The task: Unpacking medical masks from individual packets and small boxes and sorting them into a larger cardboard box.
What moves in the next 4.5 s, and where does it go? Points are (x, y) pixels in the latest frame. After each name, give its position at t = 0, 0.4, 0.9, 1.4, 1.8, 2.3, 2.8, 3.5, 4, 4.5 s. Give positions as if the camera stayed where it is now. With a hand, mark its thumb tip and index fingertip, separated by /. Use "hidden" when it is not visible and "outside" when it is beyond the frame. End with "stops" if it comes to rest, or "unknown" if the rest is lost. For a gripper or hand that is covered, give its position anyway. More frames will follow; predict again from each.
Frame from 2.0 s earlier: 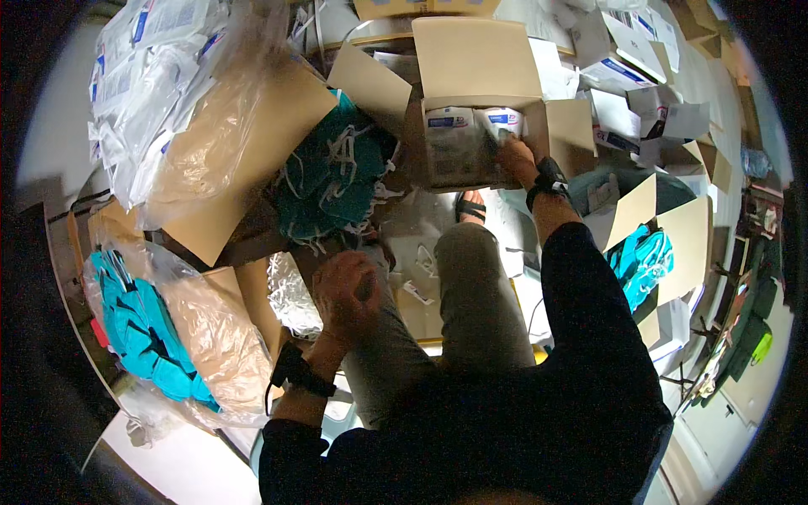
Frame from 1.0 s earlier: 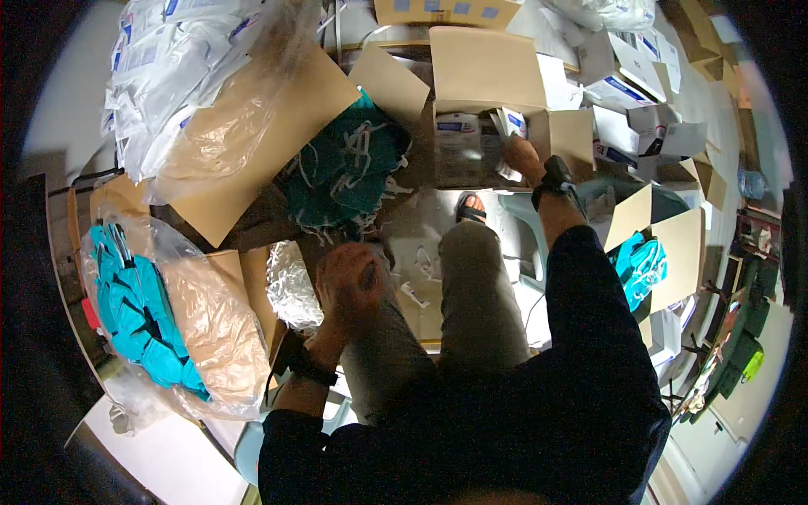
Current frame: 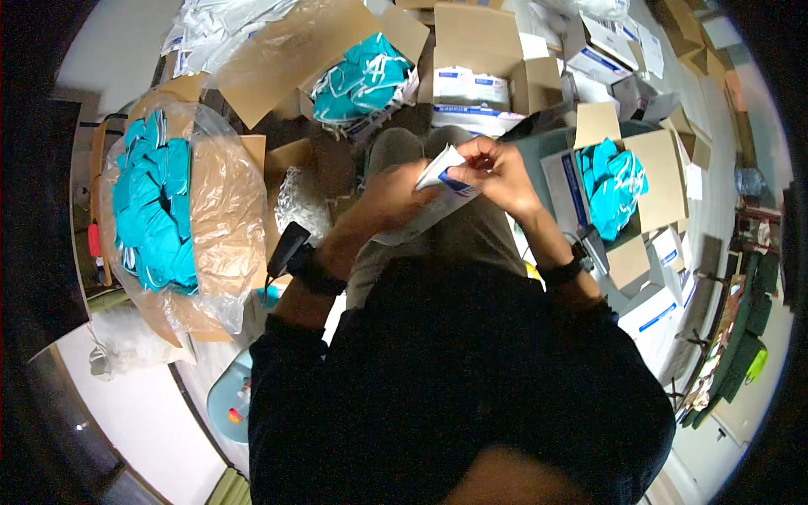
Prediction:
bunch of white mask packets: (439, 192) (455, 218) (454, 216) (439, 205) (435, 206) (434, 232) (425, 239) (441, 244) (427, 247) (443, 229)
left hand: (437, 193)/(434, 172) (448, 199)/(456, 167) (461, 190)/(452, 187) (445, 228)/(446, 219) (424, 218)/(423, 212) (433, 195)/(426, 189) (425, 191)/(424, 182) (432, 203)/(429, 205) (431, 203)/(416, 203) (405, 184)/(403, 185)
right hand: (453, 172)/(456, 159) (457, 182)/(459, 179) (454, 171)/(458, 179) (450, 160)/(458, 161) (449, 177)/(455, 170) (445, 180)/(455, 173) (436, 177)/(441, 178) (455, 167)/(445, 173) (425, 183)/(438, 190) (488, 140)/(463, 148)

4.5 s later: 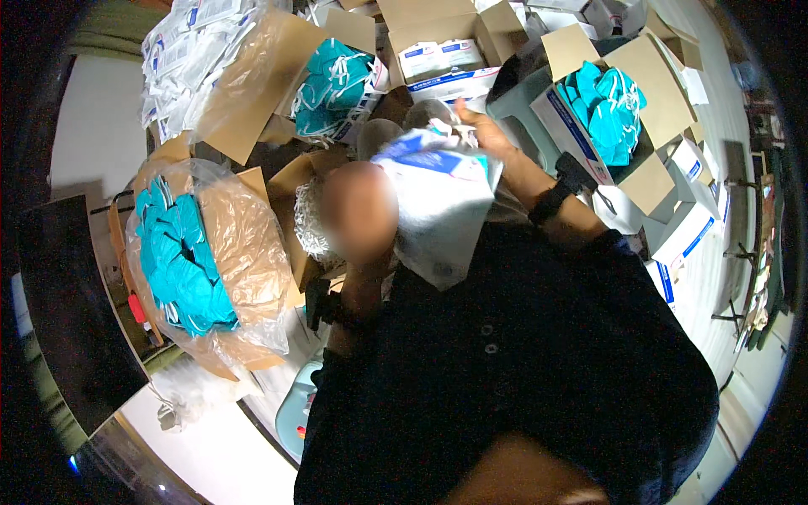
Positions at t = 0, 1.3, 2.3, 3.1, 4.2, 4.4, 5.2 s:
bunch of white mask packets: (438, 199) (442, 133) (440, 127) (434, 162) (421, 41) (397, 48) (174, 19)
bunch of teal masks: hidden (400, 151) (351, 194) (397, 240) (307, 102) (304, 107) hidden
left hand: (374, 168)/(373, 170) (364, 163)/(349, 146) (324, 175)/(305, 160) (413, 197)/(399, 195) (320, 106)/(301, 97) (303, 106)/(288, 118) (162, 50)/(169, 65)
right hand: (459, 99)/(440, 115) (465, 155)/(455, 139) (490, 136)/(478, 127) (482, 148)/(466, 135) (447, 64)/(443, 59) (420, 72)/(419, 69) (422, 84)/(418, 83)

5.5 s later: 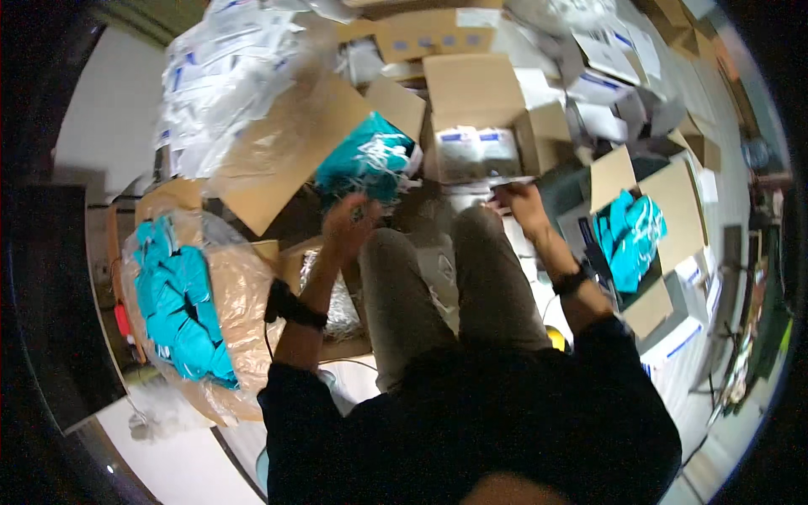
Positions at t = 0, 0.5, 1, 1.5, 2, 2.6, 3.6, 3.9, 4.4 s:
bunch of white mask packets: (499, 151) (499, 151) (497, 149) (491, 171) (480, 246) (466, 295) (454, 322) (449, 328) (447, 332)
left hand: (377, 214)/(363, 201) (386, 247)/(374, 234) (392, 243)/(379, 226) (406, 221)/(399, 204) (469, 240)/(460, 238) (465, 270)/(465, 267) (440, 306)/(429, 293) (439, 309)/(425, 297) (448, 308)/(437, 305)
right hand: (501, 194)/(494, 195) (474, 157)/(478, 156) (478, 141)/(482, 140) (519, 159)/(508, 152) (496, 250)/(498, 226) (466, 247)/(476, 252) (461, 287)/(467, 281) (449, 301)/(451, 290) (433, 296)/(442, 290)

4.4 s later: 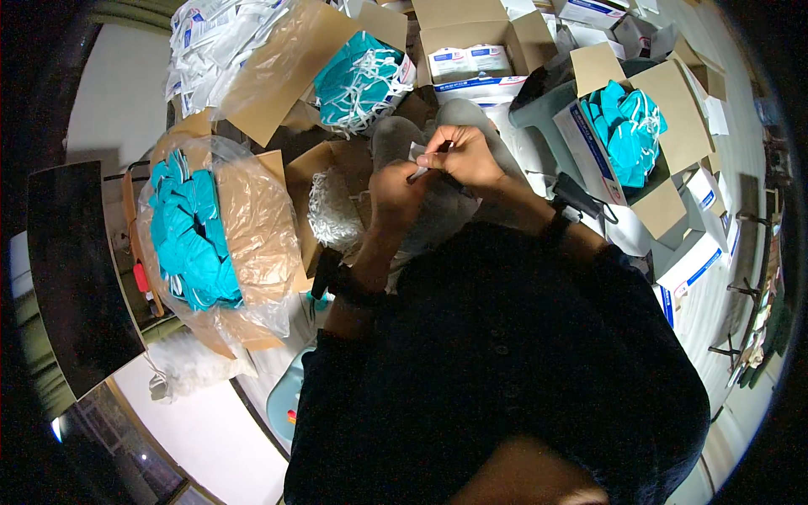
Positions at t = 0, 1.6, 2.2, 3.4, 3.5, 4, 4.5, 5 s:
bunch of white mask packets: (437, 202) (451, 186) (376, 90) (394, 56) (404, 66) (449, 50) (477, 53) (509, 12)
bunch of teal masks: hidden hidden (347, 50) (354, 85) (360, 80) (378, 70) (367, 69) (375, 73)
left hand: (434, 172)/(424, 172) (433, 198)/(428, 195) (328, 96)/(342, 93) (331, 95)/(354, 75) (329, 93)/(353, 72) (372, 73)/(377, 72) (369, 78)/(363, 77) (379, 84)/(361, 90)
right hand: (418, 160)/(428, 158) (444, 117)/(447, 127) (420, 88)/(414, 98) (408, 31)/(410, 39) (414, 28)/(414, 34) (465, 31)/(464, 31) (503, 44)/(493, 49) (517, 48)/(519, 51)

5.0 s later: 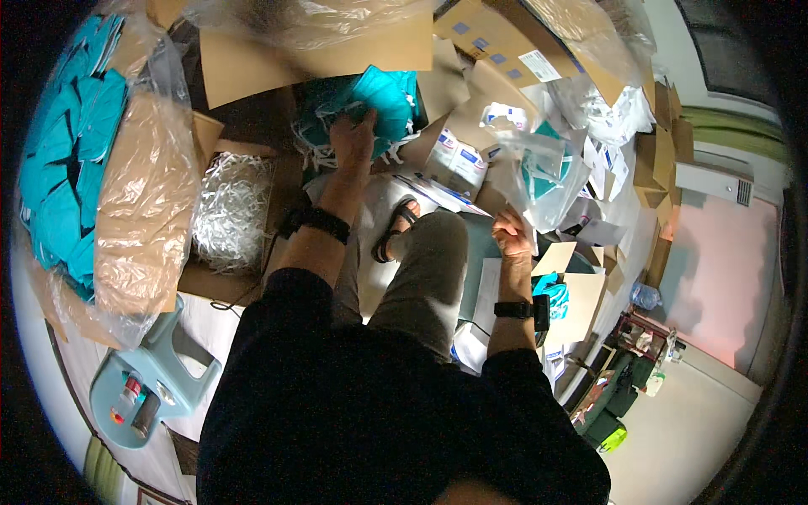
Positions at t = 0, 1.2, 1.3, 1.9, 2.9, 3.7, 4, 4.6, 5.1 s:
bunch of white mask packets: (540, 174) (504, 191) (507, 178) (422, 7) hidden hidden hidden hidden hidden
bunch of white mask packets: hidden hidden hidden (506, 173) (468, 172) (476, 175) (500, 178) (449, 265) (428, 328)
bunch of teal masks: (383, 104) (357, 103) (370, 105) stops
left hand: (378, 120)/(354, 107) (362, 90)/(345, 94) (393, 128)/(381, 123) (377, 24)/outside (360, 209)/(361, 190) (365, 205)/(367, 189) (356, 208)/(357, 188) (460, 255)/(459, 241) (432, 311)/(451, 277)
right hand: (521, 210)/(521, 215) (519, 220)/(510, 206) (509, 214)/(500, 199) (470, 198)/(457, 190) (452, 174)/(457, 172) (469, 176)/(476, 174) (500, 181)/(498, 177) (440, 297)/(471, 259) (444, 312)/(451, 305)

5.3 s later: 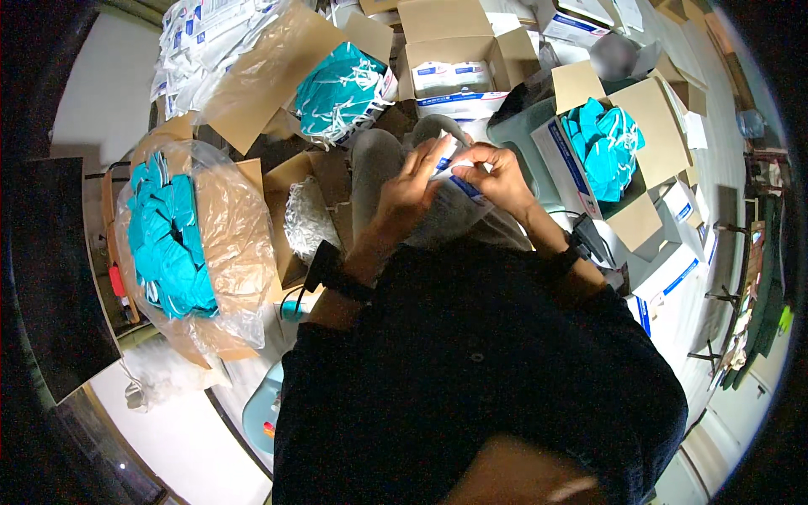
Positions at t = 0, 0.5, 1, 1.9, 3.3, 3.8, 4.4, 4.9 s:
bunch of white mask packets: (448, 196) (449, 174) (424, 190) (427, 204) (415, 225) (418, 228) (405, 219) (404, 149)
left hand: (444, 179)/(445, 144) (444, 164)/(439, 164) (411, 171)/(401, 170) (422, 175)/(413, 165) (394, 186)/(392, 189) (403, 180)/(394, 181) (346, 185)/(354, 186) (346, 146)/(358, 143)
right hand: (456, 171)/(455, 166) (443, 139)/(447, 145) (474, 129)/(468, 126) (429, 168)/(434, 164) (407, 163)/(404, 155) (397, 163)/(404, 170) (463, 129)/(441, 139) (450, 168)/(437, 154)

